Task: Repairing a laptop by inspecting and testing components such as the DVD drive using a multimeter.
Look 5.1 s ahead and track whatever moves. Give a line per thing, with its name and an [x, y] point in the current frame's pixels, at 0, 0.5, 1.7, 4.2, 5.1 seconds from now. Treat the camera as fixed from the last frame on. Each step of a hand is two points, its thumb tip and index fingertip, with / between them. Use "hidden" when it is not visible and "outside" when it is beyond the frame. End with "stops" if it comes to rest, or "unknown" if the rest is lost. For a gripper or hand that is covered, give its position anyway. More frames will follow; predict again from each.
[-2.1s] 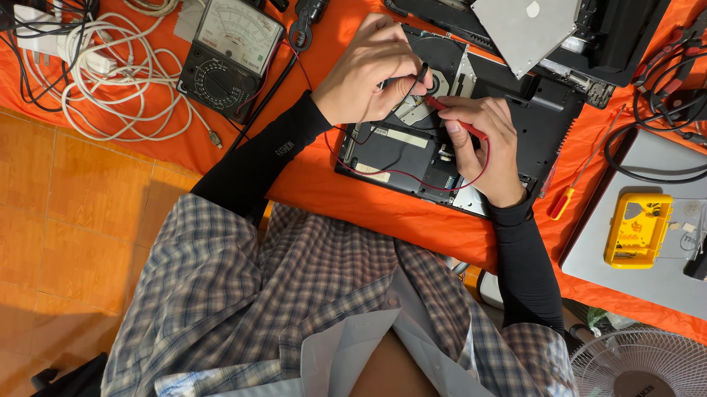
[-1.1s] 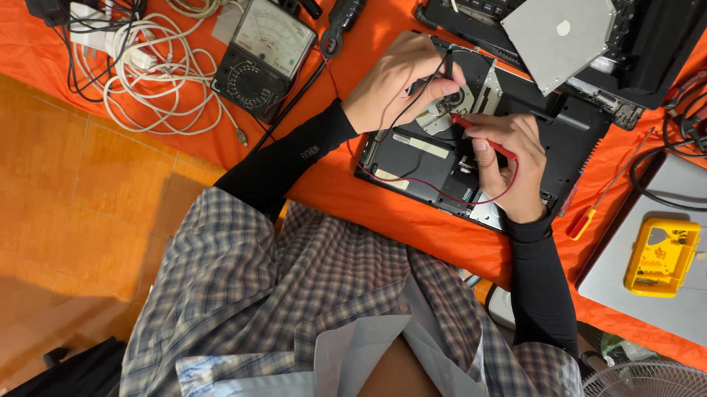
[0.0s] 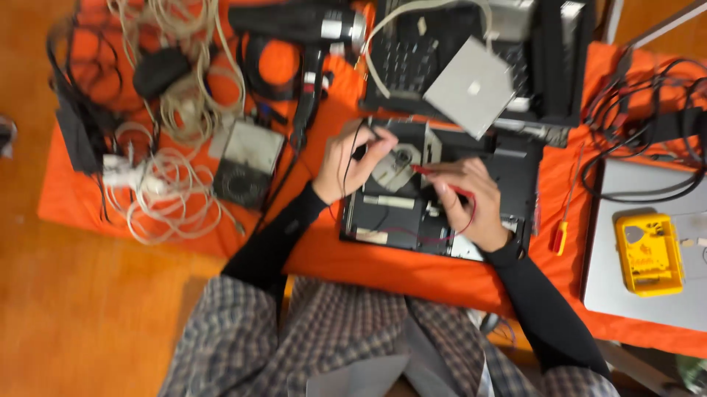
red multimeter probe: [440, 180] [429, 183] [356, 141] [190, 123] [190, 123]
black multimeter probe: [377, 135] [371, 139] [316, 143] hidden hidden
DVD drive mechanism: [398, 160] [398, 160] [398, 160] [398, 160] [432, 105]
left hand: [387, 143]/[388, 140] [386, 143]/[385, 140] [353, 158]/[362, 147] [396, 174]/[390, 119] [385, 81]/[435, 78]
right hand: [434, 180]/[431, 177] [428, 190]/[425, 183] [447, 173]/[463, 140] unknown

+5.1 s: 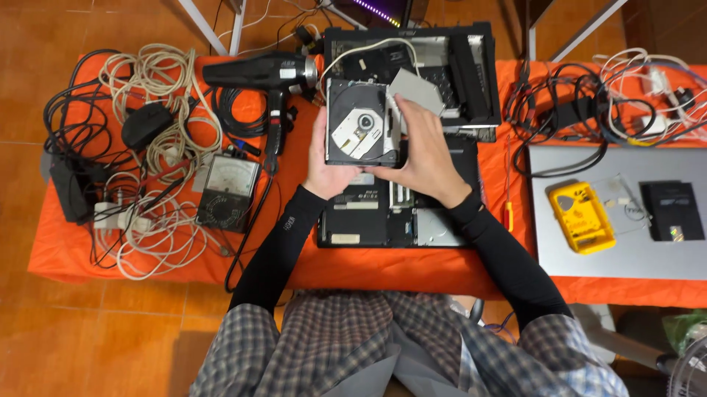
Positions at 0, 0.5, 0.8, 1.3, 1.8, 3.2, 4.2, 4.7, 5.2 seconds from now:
DVD drive mechanism: [360, 125] [338, 111] [335, 110] [345, 109] [392, 141] [378, 149] [376, 145] [381, 147] [384, 150]
silver DVD drive cover with label: [418, 93] [412, 95] [414, 96] [476, 60] [449, 111] [384, 122] [381, 128] [378, 138] [380, 140]
left hand: [320, 114]/[361, 106] [292, 111]/[346, 96] [296, 109]/[346, 92] [309, 114]/[348, 101] [354, 130]/[392, 139] [359, 147]/[392, 147] [362, 132]/[399, 135] [365, 137]/[401, 136] [370, 140]/[401, 137]
right hand: [371, 172]/[402, 95] [407, 139]/[449, 81] [413, 134]/[436, 97] [473, 101]/[475, 93] [480, 104]/[474, 89] [396, 181]/[401, 111] [395, 188]/[399, 123] [390, 192]/[396, 126] [393, 193]/[398, 128]

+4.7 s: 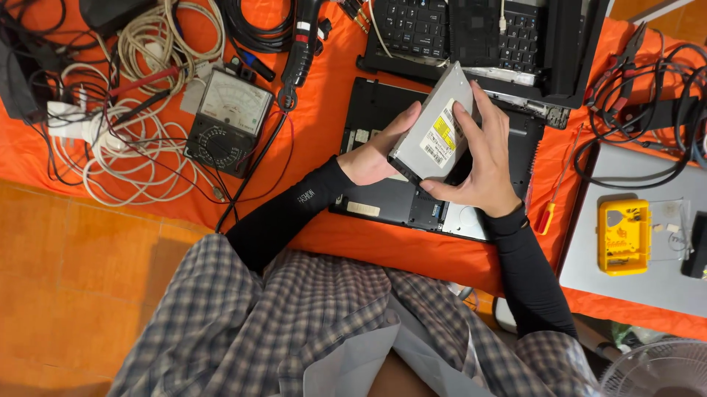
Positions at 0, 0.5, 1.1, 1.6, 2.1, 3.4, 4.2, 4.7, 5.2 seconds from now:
DVD drive mechanism: [429, 130] [431, 134] [432, 136] [432, 137] [429, 135] [429, 142] [469, 91] [410, 117] [433, 121]
silver DVD drive cover with label: [435, 128] [436, 132] [437, 135] [437, 136] [433, 135] [431, 141] [472, 92] [417, 118] [442, 122]
left hand: [410, 104]/[450, 108] [415, 111]/[448, 109] [420, 127]/[451, 108] [420, 130]/[451, 108] [416, 127]/[449, 110] [397, 95]/[457, 122] [415, 128]/[423, 74] [409, 173]/[412, 62] [436, 172]/[426, 71]
right hand: [419, 182]/[456, 106] [420, 183]/[458, 109] [419, 185]/[458, 115] [419, 187]/[458, 118] [417, 189]/[453, 115] [473, 140]/[467, 141] [498, 120]/[493, 105] [446, 154]/[424, 139] [434, 184]/[455, 101]

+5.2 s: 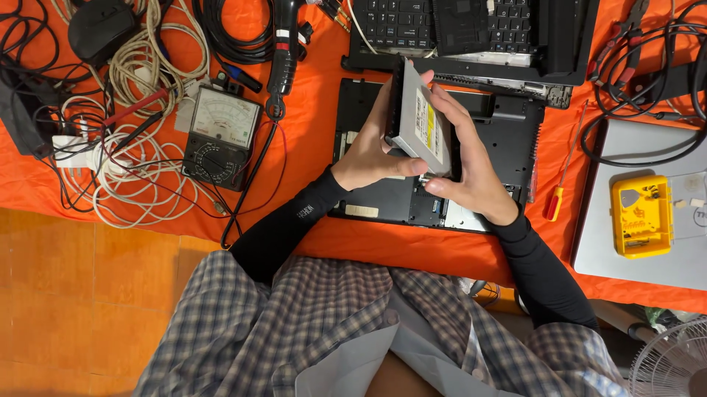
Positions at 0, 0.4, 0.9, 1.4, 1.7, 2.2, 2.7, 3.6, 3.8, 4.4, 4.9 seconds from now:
DVD drive mechanism: [415, 119] [417, 119] [416, 118] [411, 118] [414, 120] [413, 121] [415, 123] [424, 133] [418, 123] [414, 114] [415, 112]
silver DVD drive cover with label: [424, 119] [426, 119] [428, 118] [428, 120] [425, 120] [423, 121] [423, 123] [430, 134] [422, 123] [418, 114] [418, 112]
left hand: [422, 172]/[405, 66] [400, 159]/[395, 63] [404, 156]/[393, 62] [401, 165]/[395, 61] [402, 162]/[394, 66] [401, 162]/[391, 65] [404, 163]/[392, 69] [414, 209]/[411, 85] [389, 189]/[411, 108] [384, 112]/[407, 85] [382, 109]/[402, 79]
right hand: [420, 186]/[437, 95] [422, 181]/[431, 104] [428, 180]/[432, 105] [428, 183]/[429, 107] [424, 183]/[429, 108] [422, 181]/[426, 109] [422, 182]/[424, 110] [413, 194]/[438, 122] [406, 181]/[441, 116] [402, 173]/[431, 109] [405, 171]/[432, 107]

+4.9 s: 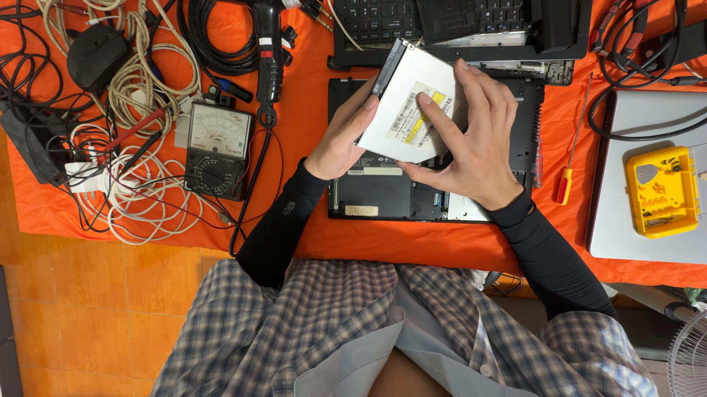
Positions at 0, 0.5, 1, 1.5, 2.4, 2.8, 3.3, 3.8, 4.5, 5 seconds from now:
DVD drive mechanism: [407, 103] [406, 104] [406, 104] [411, 108] [419, 97] [413, 118] [410, 78] [420, 76] [451, 59] [452, 64]
silver DVD drive cover with label: [410, 103] [409, 104] [411, 104] [414, 108] [422, 97] [415, 117] [411, 77] [422, 75] [452, 60] [454, 65]
left hand: [371, 104]/[392, 70] [369, 105]/[392, 73] [369, 102]/[391, 72] [373, 108]/[394, 78] [375, 105]/[388, 61] [420, 145]/[406, 77] [399, 142]/[407, 122] [400, 134]/[406, 95] [410, 124]/[410, 118] [385, 103]/[392, 96]
right hand: [402, 164]/[421, 97] [404, 162]/[422, 98] [403, 164]/[425, 95] [404, 166]/[425, 97] [443, 129]/[449, 89] [460, 137]/[454, 122] [454, 124]/[446, 106] [481, 98]/[477, 92] [509, 84]/[482, 81] [509, 78]/[479, 79]

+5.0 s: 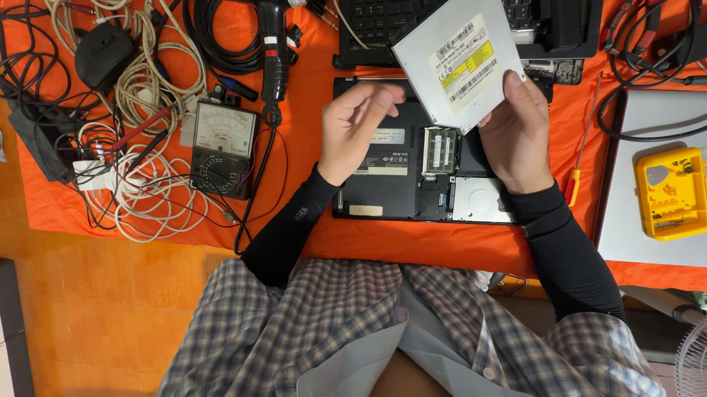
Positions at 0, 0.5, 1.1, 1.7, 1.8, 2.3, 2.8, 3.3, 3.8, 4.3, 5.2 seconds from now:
DVD drive mechanism: [457, 60] [434, 67] [423, 81] [407, 123] [405, 131] [403, 144] [402, 126] [413, 106] [424, 114] [430, 106] [456, 80]
silver DVD drive cover with label: [460, 61] [435, 68] [424, 83] [410, 123] [408, 131] [405, 144] [405, 126] [418, 106] [428, 114] [435, 106] [460, 80]
left hand: [389, 100]/[396, 92] [378, 91]/[388, 81] [373, 90]/[374, 94] [375, 183]/[404, 122] [380, 187]/[411, 118] [367, 191]/[402, 90] [383, 180]/[386, 74] [414, 160]/[398, 43] [421, 174]/[408, 50] [425, 167]/[410, 57] [416, 116]/[416, 110]
right hand: [516, 74]/[485, 75] [490, 95]/[473, 86] [477, 107]/[464, 109] [469, 119]/[442, 106] [464, 124]/[438, 113] [460, 159]/[440, 127] [444, 173]/[444, 92] [418, 168]/[421, 92] [425, 174]/[427, 90] [423, 170]/[434, 82] [432, 138]/[480, 57]

